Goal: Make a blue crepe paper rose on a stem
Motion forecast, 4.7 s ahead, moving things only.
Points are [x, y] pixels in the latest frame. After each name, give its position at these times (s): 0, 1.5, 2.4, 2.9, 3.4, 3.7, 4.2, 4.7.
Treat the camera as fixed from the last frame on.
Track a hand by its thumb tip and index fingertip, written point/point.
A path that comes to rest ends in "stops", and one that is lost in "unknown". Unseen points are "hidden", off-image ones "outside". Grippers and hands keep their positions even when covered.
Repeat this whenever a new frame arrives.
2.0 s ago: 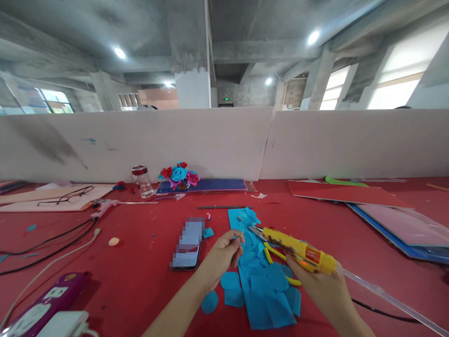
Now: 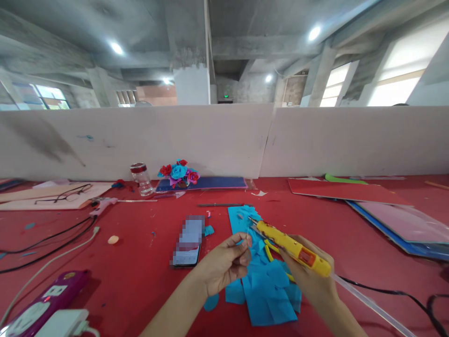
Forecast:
yellow hot glue gun: [293, 249] [305, 264] [313, 272] [308, 269] [308, 270] [307, 269] [308, 266] [305, 258]
blue crepe paper rose on a stem: [248, 219] [255, 225] [258, 224] [258, 225] [259, 225] [259, 225] [260, 225] [253, 222]
left hand: [250, 240]/[248, 242] [256, 250]/[254, 252] [254, 248]/[252, 252] [256, 250]/[254, 252] [258, 251]/[255, 253] [257, 251]/[255, 254] [257, 251]/[254, 254] [253, 244]/[251, 249]
right hand: [280, 246]/[280, 243] [290, 257]/[289, 248] [294, 258]/[294, 255] [292, 260]/[293, 255] [292, 261]/[292, 255] [292, 259]/[292, 255] [292, 258]/[293, 254] [287, 254]/[288, 249]

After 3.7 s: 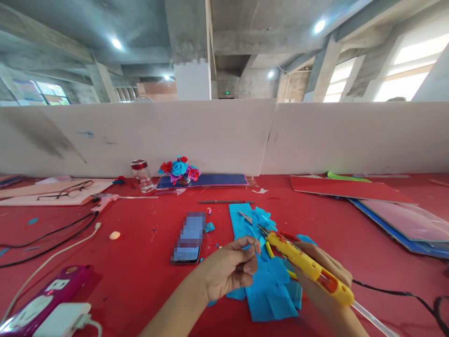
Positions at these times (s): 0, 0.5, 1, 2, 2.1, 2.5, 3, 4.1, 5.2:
yellow hot glue gun: [309, 267] [310, 264] [307, 255] [308, 256] [308, 257] [306, 257] [305, 256] [298, 257] [297, 256]
blue crepe paper rose on a stem: [260, 222] [261, 222] [254, 219] [255, 219] [255, 219] [255, 220] [255, 220] [250, 217] [251, 217]
left hand: [259, 248]/[256, 251] [259, 248]/[256, 251] [255, 241]/[252, 246] [257, 243]/[255, 248] [257, 242]/[254, 247] [258, 243]/[256, 249] [257, 242]/[255, 249] [245, 237]/[249, 245] [242, 237]/[247, 243]

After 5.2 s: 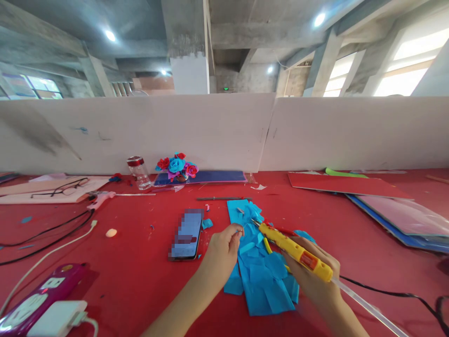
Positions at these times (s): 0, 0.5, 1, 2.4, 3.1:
yellow hot glue gun: [294, 251] [290, 251] [291, 252] [304, 252] [303, 250]
left hand: [240, 233]/[245, 239] [233, 232]/[241, 229] [231, 234]/[242, 229] [255, 235]/[253, 241] [257, 236]/[256, 242]
right hand: [286, 250]/[286, 245] [283, 249]/[284, 246] [282, 251]/[283, 245] [286, 248]/[285, 245] [285, 247]/[286, 236]

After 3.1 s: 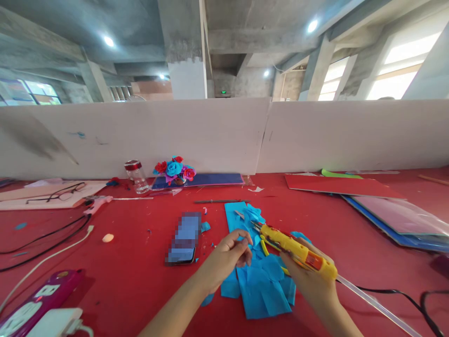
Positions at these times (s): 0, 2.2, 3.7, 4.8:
yellow hot glue gun: [296, 251] [297, 247] [356, 248] [356, 248]
blue crepe paper rose on a stem: [248, 217] [245, 215] [227, 202] [224, 200]
left hand: [252, 238]/[252, 244] [249, 238]/[247, 242] [226, 222]/[227, 221] [226, 220]/[226, 219]

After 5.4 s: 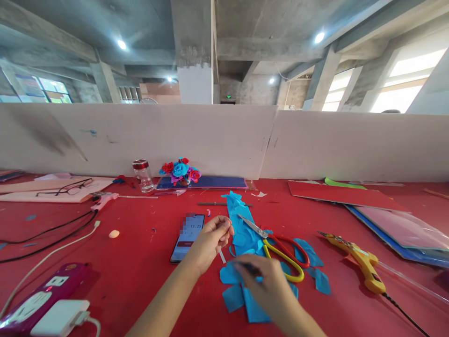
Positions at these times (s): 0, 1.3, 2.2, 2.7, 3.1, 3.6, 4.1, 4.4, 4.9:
blue crepe paper rose on a stem: [234, 204] [239, 207] [242, 211] [242, 214] [242, 227] [237, 219] [242, 214] [242, 215] [245, 219]
blue crepe paper petal: [234, 269] [252, 221] [250, 221] [253, 222] [264, 231] hidden hidden hidden hidden
left hand: [232, 221]/[230, 225] [236, 226]/[234, 231] [238, 227]/[236, 233] [237, 226]/[236, 232] [234, 227]/[237, 233] [237, 229]/[236, 237] [245, 233]/[241, 235] [249, 234]/[244, 236] [244, 235]/[243, 238]
right hand: [236, 266]/[230, 269] [251, 214]/[253, 220] [257, 215]/[259, 214] [257, 219]/[264, 215] [265, 232]/[264, 234] [271, 230]/[264, 230] [258, 227]/[249, 222] [250, 225]/[248, 222] [252, 223]/[250, 230]

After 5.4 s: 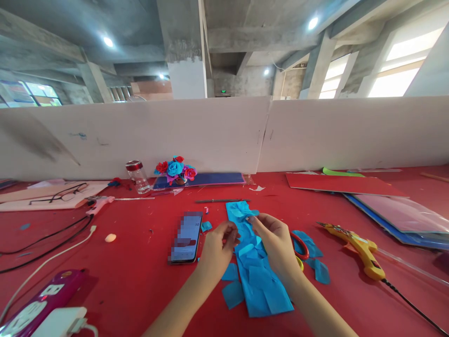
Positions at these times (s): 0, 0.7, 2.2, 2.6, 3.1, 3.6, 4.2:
blue crepe paper rose on a stem: [241, 213] [243, 213] [240, 211] [244, 218] [245, 218] [247, 220] [249, 220]
left hand: [238, 229]/[241, 232] [236, 230]/[240, 230] [247, 234]/[245, 236] [248, 233]/[247, 237] [242, 232]/[247, 231] [243, 239]/[250, 228] [246, 239]/[252, 229]
right hand: [250, 216]/[250, 224] [250, 217]/[251, 228] [253, 225]/[249, 223] [253, 225]/[250, 221] [253, 227]/[252, 222] stops

